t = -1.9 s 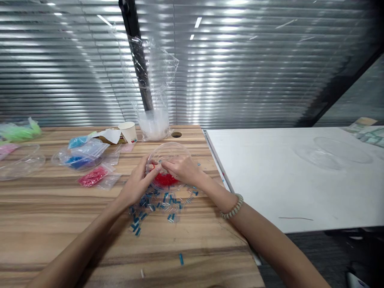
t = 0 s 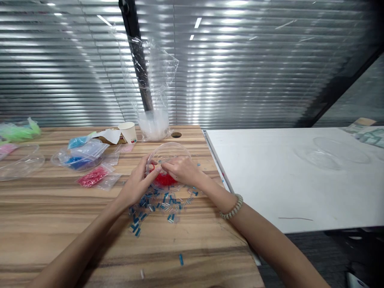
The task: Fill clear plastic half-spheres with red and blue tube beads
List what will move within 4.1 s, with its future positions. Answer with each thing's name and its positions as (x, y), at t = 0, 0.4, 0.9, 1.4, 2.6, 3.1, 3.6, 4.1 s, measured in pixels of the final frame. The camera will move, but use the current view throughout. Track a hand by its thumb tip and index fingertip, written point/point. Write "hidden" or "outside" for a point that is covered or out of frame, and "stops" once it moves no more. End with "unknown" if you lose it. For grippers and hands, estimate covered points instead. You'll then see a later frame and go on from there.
right hand: (166, 168)/(165, 169) (166, 168)/(163, 168) (166, 168)/(165, 169) (166, 168)/(165, 169) (167, 161)/(169, 163) (165, 161)/(163, 160) stops

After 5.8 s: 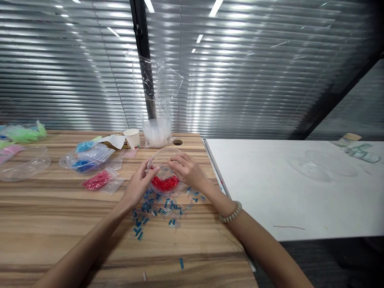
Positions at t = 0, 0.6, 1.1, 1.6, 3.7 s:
clear plastic half-sphere bowl: (167, 170) (157, 162) (151, 159) (146, 158) (138, 151)
bunch of red tube beads: (165, 183) (160, 174) (156, 172) (152, 169) (140, 161)
left hand: (158, 167)/(156, 156) (142, 161)/(146, 157) (139, 159)/(143, 156) (134, 161)/(139, 157) (106, 151)/(116, 141)
right hand: (173, 166)/(166, 164) (186, 154)/(180, 149) (166, 182)/(161, 177) (166, 186)/(163, 182) (170, 176)/(168, 180)

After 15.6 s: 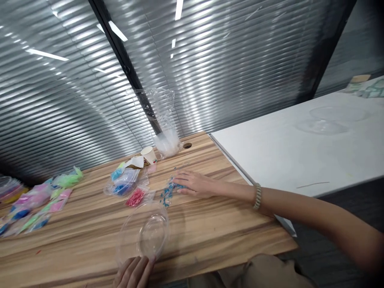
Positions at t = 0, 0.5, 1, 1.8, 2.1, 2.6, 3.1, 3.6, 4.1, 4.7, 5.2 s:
clear plastic half-sphere bowl: hidden (178, 178) (190, 160) (190, 161) (190, 163) (189, 163) (189, 164) (189, 165) (189, 166) (189, 164) (184, 177)
pile of blue and clear tube beads: (173, 190) (187, 186) stops
right hand: (178, 194)/(170, 185) (184, 163)/(177, 161) (201, 150)/(194, 152) (201, 156)/(196, 148) (200, 157)/(195, 149) (199, 158)/(194, 150) (199, 159)/(194, 151) (199, 160)/(194, 150) (199, 159)/(193, 151) (199, 159)/(193, 149) (196, 177)/(186, 160)

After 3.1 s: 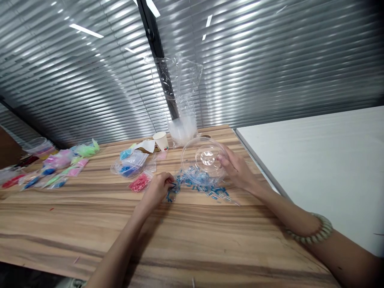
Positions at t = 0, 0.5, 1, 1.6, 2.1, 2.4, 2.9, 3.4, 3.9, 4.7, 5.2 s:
clear plastic half-sphere bowl: (204, 159) (204, 161) (204, 162) (204, 160) (196, 174) (197, 171) (201, 163) (201, 165) (200, 166) (202, 162) (204, 159)
left hand: (170, 185)/(175, 184) (172, 184)/(176, 184) (173, 183)/(177, 184) (172, 175)/(176, 178) (184, 182)/(190, 183) (178, 176)/(184, 175) (164, 186)/(166, 188) (168, 188)/(167, 191) (169, 171)/(171, 173) (172, 172)/(174, 173) (174, 185)/(175, 188)
right hand: (219, 156)/(213, 144) (218, 157)/(213, 144) (218, 156)/(212, 144) (219, 157)/(213, 142) (211, 178)/(202, 154) (213, 168)/(204, 150) (217, 158)/(212, 146) (216, 160)/(211, 145) (215, 162)/(209, 146) (217, 160)/(212, 144) (219, 158)/(214, 143)

